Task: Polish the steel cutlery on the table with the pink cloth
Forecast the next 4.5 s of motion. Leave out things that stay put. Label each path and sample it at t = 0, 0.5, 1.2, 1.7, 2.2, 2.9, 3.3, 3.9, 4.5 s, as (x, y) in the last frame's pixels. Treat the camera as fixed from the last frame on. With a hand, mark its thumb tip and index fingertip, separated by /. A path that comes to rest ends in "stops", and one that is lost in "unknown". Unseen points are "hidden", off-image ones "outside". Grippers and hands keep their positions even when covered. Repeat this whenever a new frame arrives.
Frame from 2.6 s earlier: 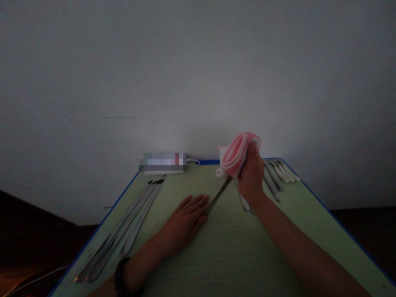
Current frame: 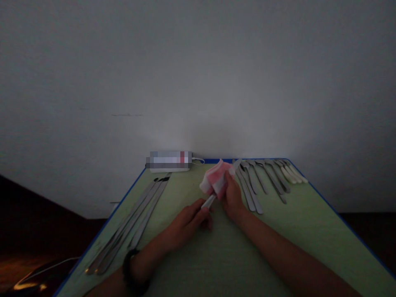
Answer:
pink and white striped cloth: (216, 177) (204, 183) (200, 202) (219, 196) (238, 153) (197, 175) (202, 176) (205, 177) (232, 149)
steel table knife: (213, 196) (225, 174) (172, 180) (189, 185) (197, 200) (199, 228) (202, 225) (207, 206) (209, 203)
left hand: (208, 208)/(211, 221) (203, 203)/(205, 214) (183, 185)/(184, 175) (181, 183)/(185, 182) (186, 185)/(187, 187) (206, 204)/(208, 209) (211, 205)/(214, 214) stops
right hand: (227, 173)/(219, 181) (206, 189)/(206, 201) (201, 202)/(206, 207) (217, 193)/(230, 201) (239, 153)/(237, 163) (211, 167)/(202, 174) (210, 171)/(206, 179) (215, 171)/(212, 181) (234, 153)/(229, 149)

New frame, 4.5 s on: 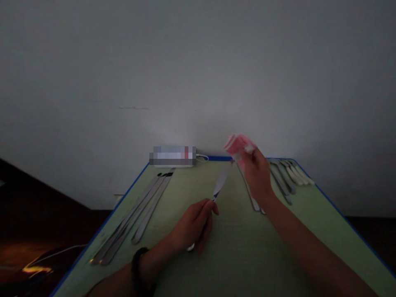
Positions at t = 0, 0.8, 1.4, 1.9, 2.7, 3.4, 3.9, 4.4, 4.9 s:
pink and white striped cloth: (239, 146) (228, 160) (207, 183) (204, 190) (204, 190) (204, 190) (204, 190) (194, 192) (209, 194)
steel table knife: (213, 200) (215, 200) (206, 194) (223, 196) (249, 180) (251, 183) (243, 180) stops
steel table knife: (155, 203) (155, 203) (155, 203) (155, 203) (155, 203) (155, 203) (157, 201) (158, 199) (176, 218)
left hand: (214, 203)/(218, 215) (215, 205)/(218, 218) (205, 194)/(207, 210) (219, 201)/(222, 206) (249, 183)/(243, 190) (245, 185)/(243, 175) (197, 176)/(197, 177) (162, 201)/(155, 199) (180, 216)/(174, 224)
right hand: (241, 150)/(236, 146) (231, 161)/(236, 154) (212, 184)/(207, 179) (216, 182)/(216, 185) (254, 201)/(249, 190) (256, 199)/(249, 188) (236, 204)/(228, 191) (201, 210)/(195, 194) (222, 186)/(220, 182)

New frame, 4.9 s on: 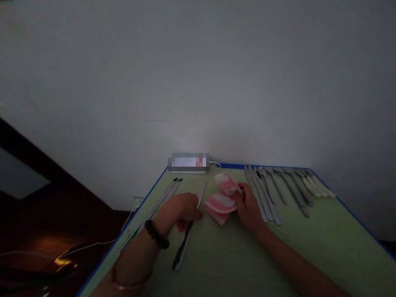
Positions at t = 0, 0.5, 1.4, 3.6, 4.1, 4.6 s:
pink and white striped cloth: (222, 200) (230, 196) (238, 185) (233, 181) (243, 186) (234, 188)
steel table knife: (191, 221) (201, 214) (218, 201) (226, 200) (228, 192) (227, 196)
right hand: (235, 193)/(232, 189) (240, 193)/(237, 189) (245, 183)/(243, 177) (236, 188)/(238, 177) (249, 181)/(239, 179) (239, 184)/(233, 185)

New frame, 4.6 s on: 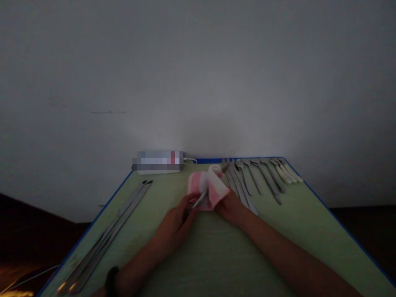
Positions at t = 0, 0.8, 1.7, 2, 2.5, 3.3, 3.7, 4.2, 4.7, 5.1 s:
pink and white striped cloth: (209, 186) (211, 182) (197, 189) (193, 190) (194, 190) hidden hidden (219, 148) (221, 128) (219, 128)
steel table knife: (202, 196) (206, 200) (213, 174) (211, 177) (210, 180) (219, 196) (209, 179) (213, 182) (207, 154) (207, 146)
left hand: (196, 208)/(199, 195) (199, 214)/(204, 216) (193, 199)/(195, 211) (196, 203)/(197, 212) (198, 207)/(194, 228) (207, 233)/(214, 219) (191, 203)/(197, 213) (199, 208)/(202, 219) (195, 166)/(192, 181) (186, 163)/(192, 173)
right hand: (214, 182)/(208, 183) (214, 182)/(215, 195) (207, 188)/(203, 196) (203, 191)/(202, 197) (211, 183)/(200, 185) unknown

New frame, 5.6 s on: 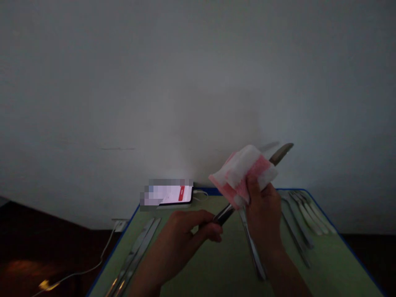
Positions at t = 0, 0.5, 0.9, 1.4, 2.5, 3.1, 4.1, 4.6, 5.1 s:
pink and white striped cloth: (243, 175) (223, 187) (217, 189) (254, 174) (258, 175) (249, 177) (274, 169) (224, 183) (260, 172)
steel table knife: (235, 204) (258, 177) (250, 182) (240, 204) (235, 201) (229, 200) (246, 200) (228, 189) (240, 196)
left hand: (221, 228)/(221, 242) (223, 225)/(222, 241) (214, 214)/(209, 237) (213, 230)/(199, 254) (205, 232)/(206, 238) (205, 219)/(207, 212) (221, 224)/(219, 234) (214, 220)/(217, 220) (210, 220)/(200, 251)
right hand: (247, 177)/(245, 186) (223, 196)/(222, 212) (217, 196)/(217, 215) (261, 172)/(247, 182) (264, 175)/(243, 184) (254, 174)/(238, 177) (276, 170)/(265, 168) (234, 182)/(219, 190) (249, 178)/(249, 179)

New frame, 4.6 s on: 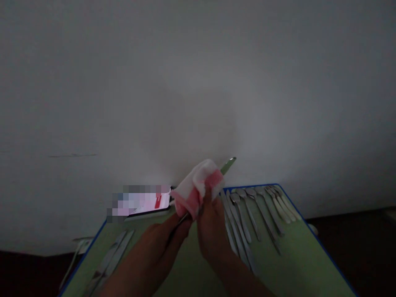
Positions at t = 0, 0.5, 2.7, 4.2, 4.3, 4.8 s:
pink and white striped cloth: (198, 187) (234, 173) hidden (177, 210) (178, 208) (190, 203)
steel table knife: (203, 193) (214, 199) (197, 210) (211, 187) (209, 187) (216, 180)
left hand: (188, 228)/(193, 227) (182, 229)/(171, 264) (186, 227)/(173, 252) (170, 245)/(171, 266) (172, 242)/(174, 261) (187, 227)/(180, 257)
right hand: (208, 186)/(194, 195) (223, 180)/(224, 181) unknown

